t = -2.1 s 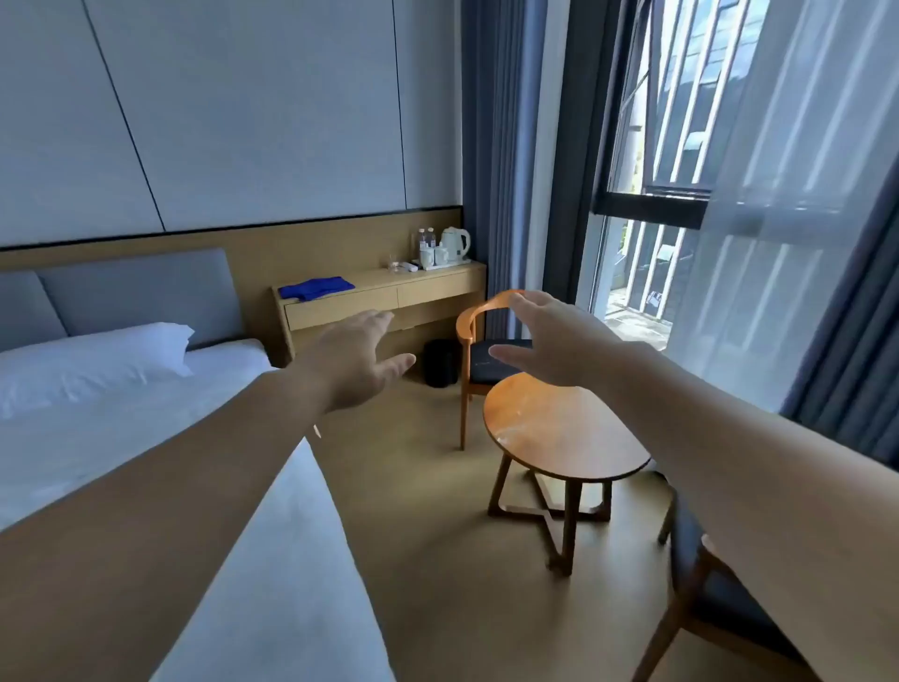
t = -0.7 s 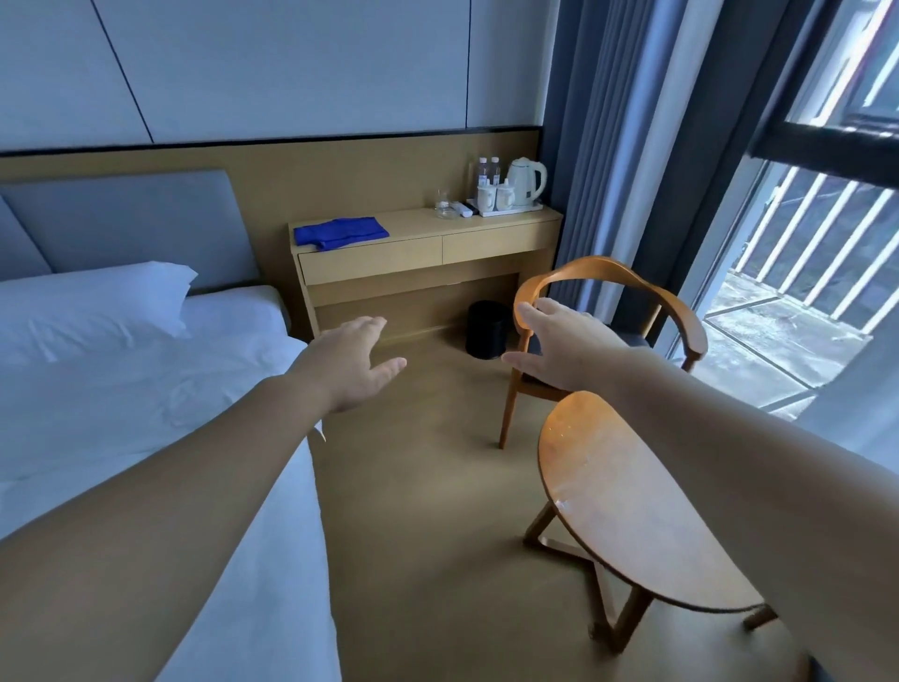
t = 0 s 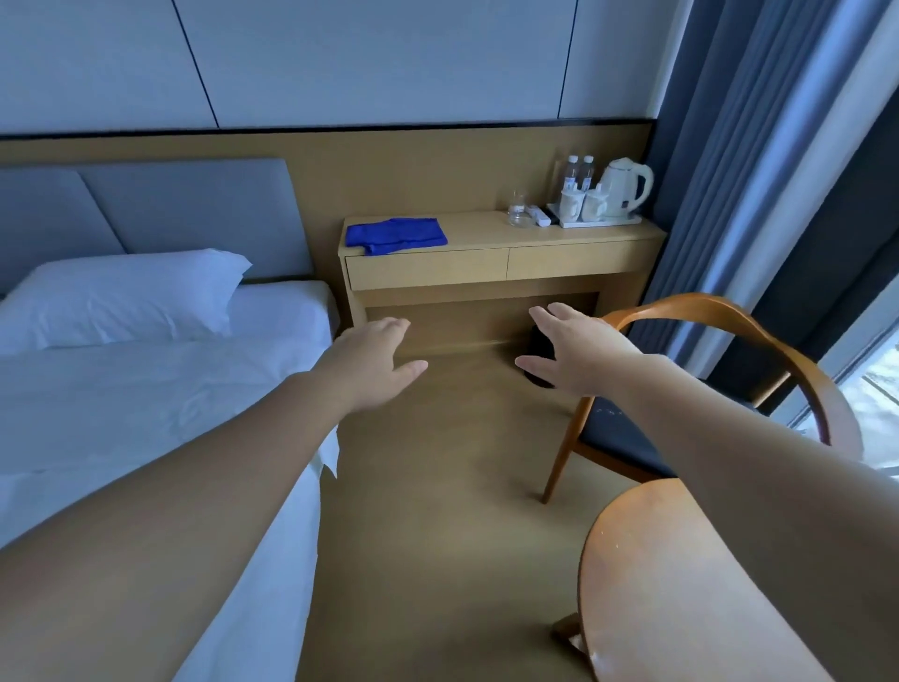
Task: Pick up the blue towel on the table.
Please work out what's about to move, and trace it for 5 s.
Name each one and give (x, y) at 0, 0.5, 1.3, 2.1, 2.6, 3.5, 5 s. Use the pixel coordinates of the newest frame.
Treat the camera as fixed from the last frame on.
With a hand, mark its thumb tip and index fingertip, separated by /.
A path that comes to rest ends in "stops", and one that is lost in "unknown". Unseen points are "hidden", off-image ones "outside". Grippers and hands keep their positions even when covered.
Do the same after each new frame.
blue towel: (396, 235) (396, 235) (396, 235) (396, 235) (396, 235) (396, 235) (395, 181)
left hand: (425, 354)/(405, 312) (404, 301)/(387, 274) (367, 239)/(360, 222) (393, 223)/(383, 212) (383, 213)/(377, 203) (384, 223)/(380, 215) (388, 173)/(385, 174)
right hand: (516, 354)/(529, 299) (481, 302)/(489, 267) (418, 244)/(432, 221) (428, 227)/(433, 212) (413, 218)/(420, 207) (406, 227)/(410, 221) (406, 176)/(407, 174)

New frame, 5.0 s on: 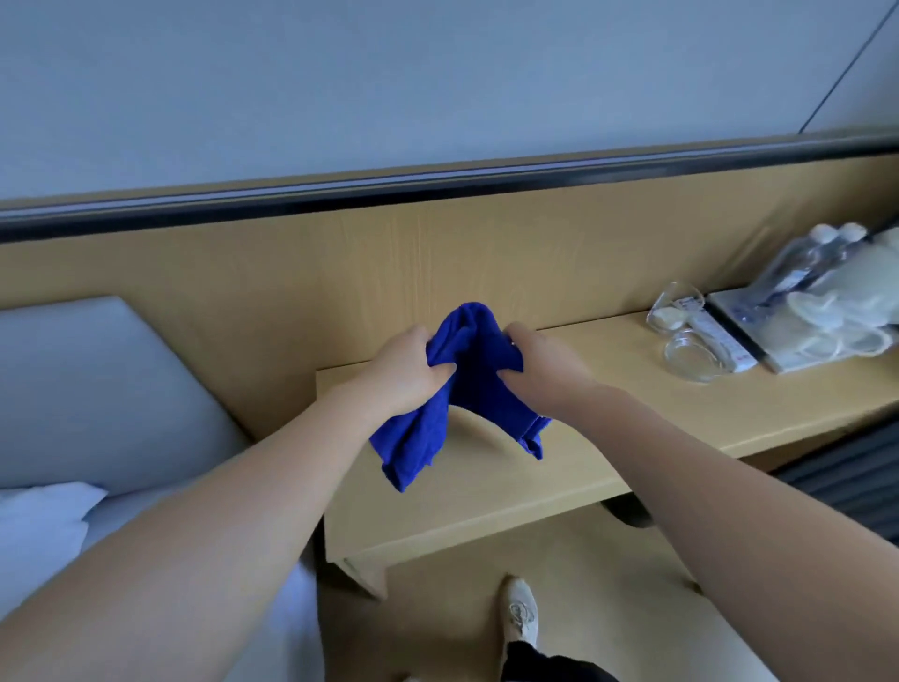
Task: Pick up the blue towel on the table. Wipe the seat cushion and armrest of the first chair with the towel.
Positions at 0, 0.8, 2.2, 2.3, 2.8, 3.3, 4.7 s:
blue towel: (471, 368) (720, 468) outside outside outside outside outside
left hand: (455, 360)/(442, 352) (693, 455)/(725, 445) outside outside outside outside outside
right hand: (508, 366)/(504, 351) (675, 505)/(726, 470) outside outside outside outside outside

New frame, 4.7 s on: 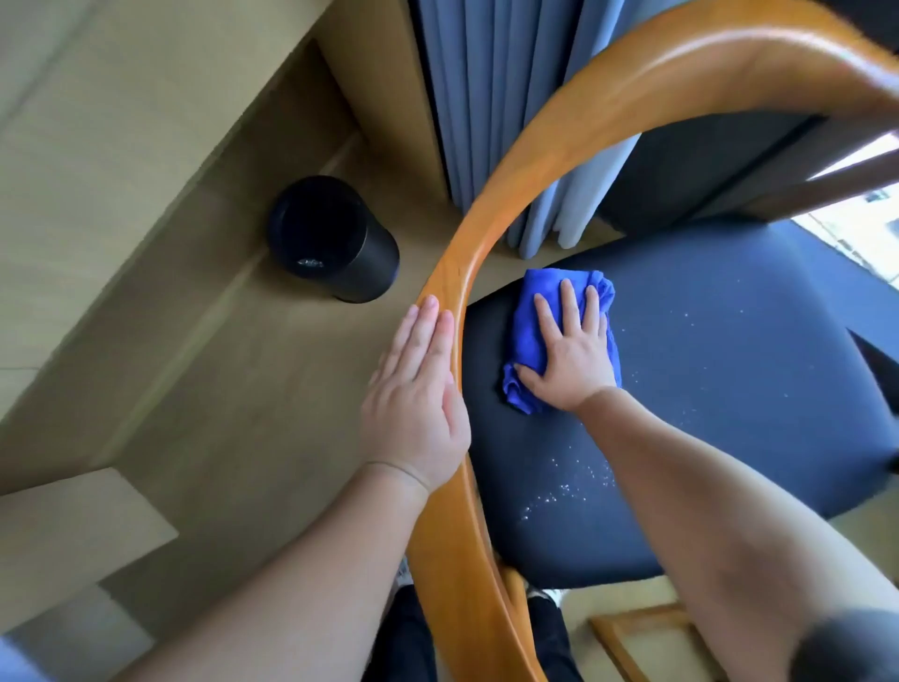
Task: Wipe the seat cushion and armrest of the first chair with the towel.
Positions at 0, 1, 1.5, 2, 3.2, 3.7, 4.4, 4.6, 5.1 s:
blue towel: (556, 330) (501, 376) (504, 417) (553, 313) (555, 502) (548, 498) (585, 596) (616, 606) (587, 391)
left hand: (443, 370)/(445, 311) (446, 373)/(443, 312) (453, 380)/(444, 314) (453, 384)/(448, 313) (462, 381)/(453, 310) (472, 514)/(451, 437) (505, 533)/(514, 458) (505, 531)/(512, 465) (500, 529)/(507, 474)
right hand: (516, 367)/(541, 300) (471, 439)/(467, 385) (502, 494)/(473, 442) (546, 346)/(537, 308) (560, 598)/(524, 532) (549, 541)/(518, 480) (594, 647)/(547, 588) (631, 670)/(582, 603) (587, 433)/(557, 381)

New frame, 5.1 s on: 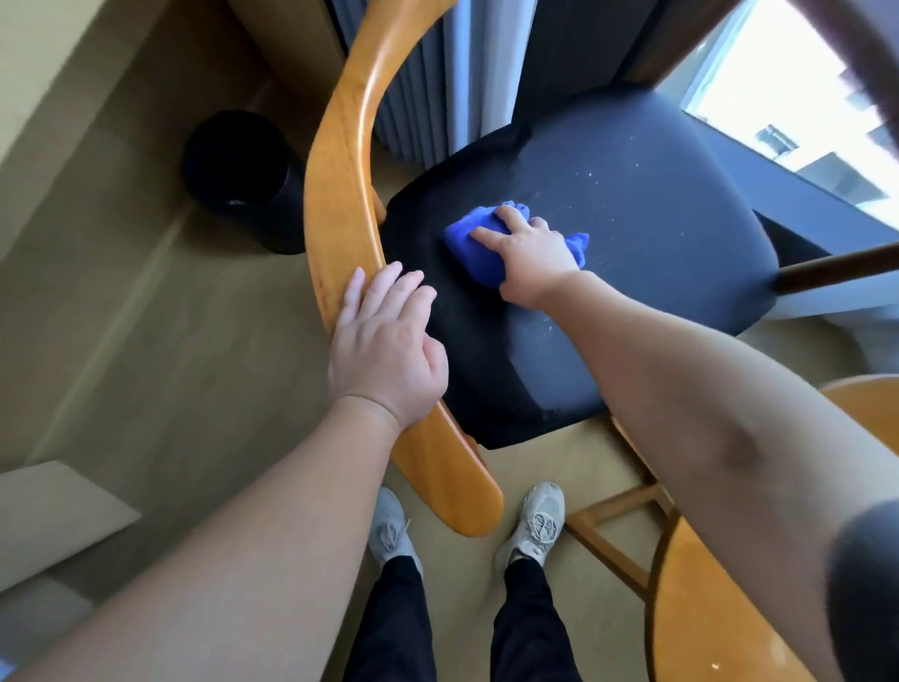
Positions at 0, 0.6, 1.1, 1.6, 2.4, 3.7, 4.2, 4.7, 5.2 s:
blue towel: (506, 243) (558, 391) (567, 301) (509, 165) (511, 174) (678, 289) (637, 206) (582, 147) (568, 111)
left hand: (424, 331)/(429, 293) (430, 330)/(434, 290) (414, 222)/(415, 167) (408, 205)/(420, 170) (411, 214)/(429, 182) (427, 226)/(439, 198) outside outside outside
right hand: (511, 282)/(479, 240) (561, 444)/(535, 394) (569, 347)/(549, 287) (512, 194)/(480, 141) (523, 217)/(497, 170) (669, 313)/(709, 262) (615, 228)/(677, 192) (547, 131)/(592, 127) (531, 118)/(571, 84)

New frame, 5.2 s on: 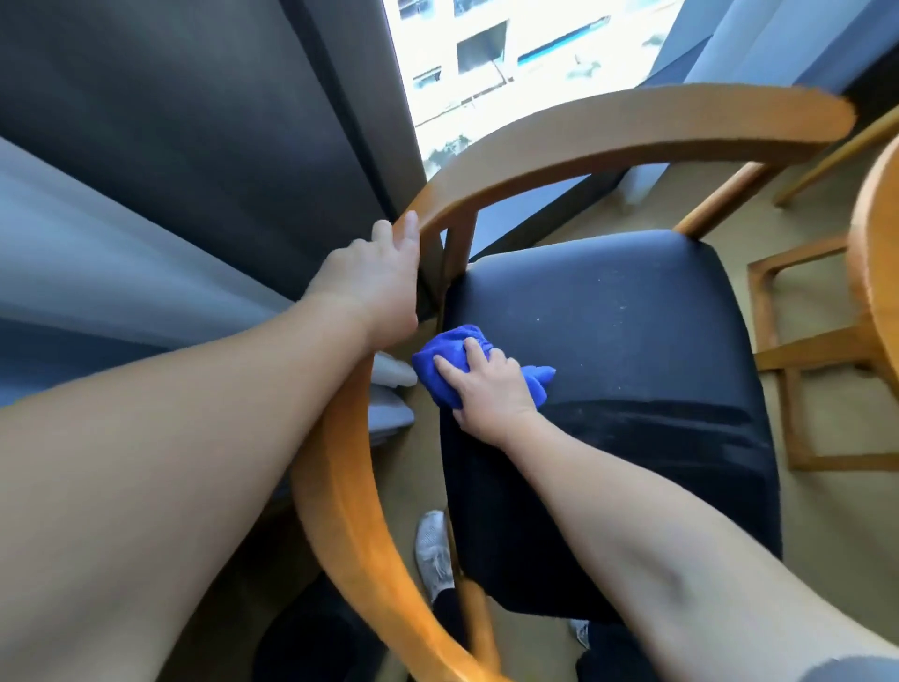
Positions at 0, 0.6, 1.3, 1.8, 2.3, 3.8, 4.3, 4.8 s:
blue towel: (466, 367) (579, 377) (625, 383) (595, 438) (624, 380) (474, 318) (605, 320) (693, 304)
left hand: (398, 299)/(405, 205) (418, 254)/(439, 164) (422, 253)/(442, 164) (416, 255)/(440, 164) (417, 248)/(438, 162) (431, 252)/(436, 163) (424, 251)/(442, 161) (421, 253)/(438, 162)
right hand: (457, 404)/(443, 353) (593, 431)/(566, 379) (611, 430)/(614, 374) (609, 508)/(580, 448) (618, 385)/(635, 334) (458, 349)/(448, 299) (614, 346)/(586, 298) (700, 331)/(695, 278)

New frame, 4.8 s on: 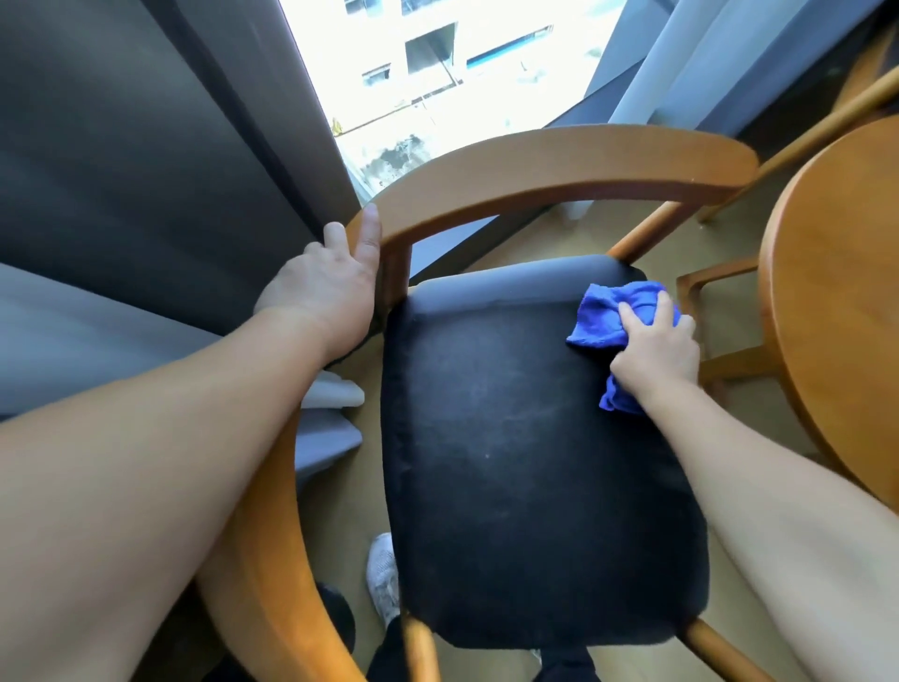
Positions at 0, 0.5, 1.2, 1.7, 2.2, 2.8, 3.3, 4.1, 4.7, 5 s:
blue towel: (625, 330) (423, 340) (587, 299) (636, 320) (673, 414) (720, 564) outside hidden outside outside
left hand: (350, 290)/(365, 197) (352, 292)/(364, 198) (353, 294)/(370, 195) (416, 390)/(439, 331) (442, 492)/(472, 436) (458, 531)/(500, 443) outside unknown
right hand: (632, 358)/(627, 306) (432, 359)/(404, 323) (591, 316)/(582, 272) (643, 330)/(654, 290) (680, 423)/(700, 389) (740, 573)/(741, 505) outside/(868, 598) unknown

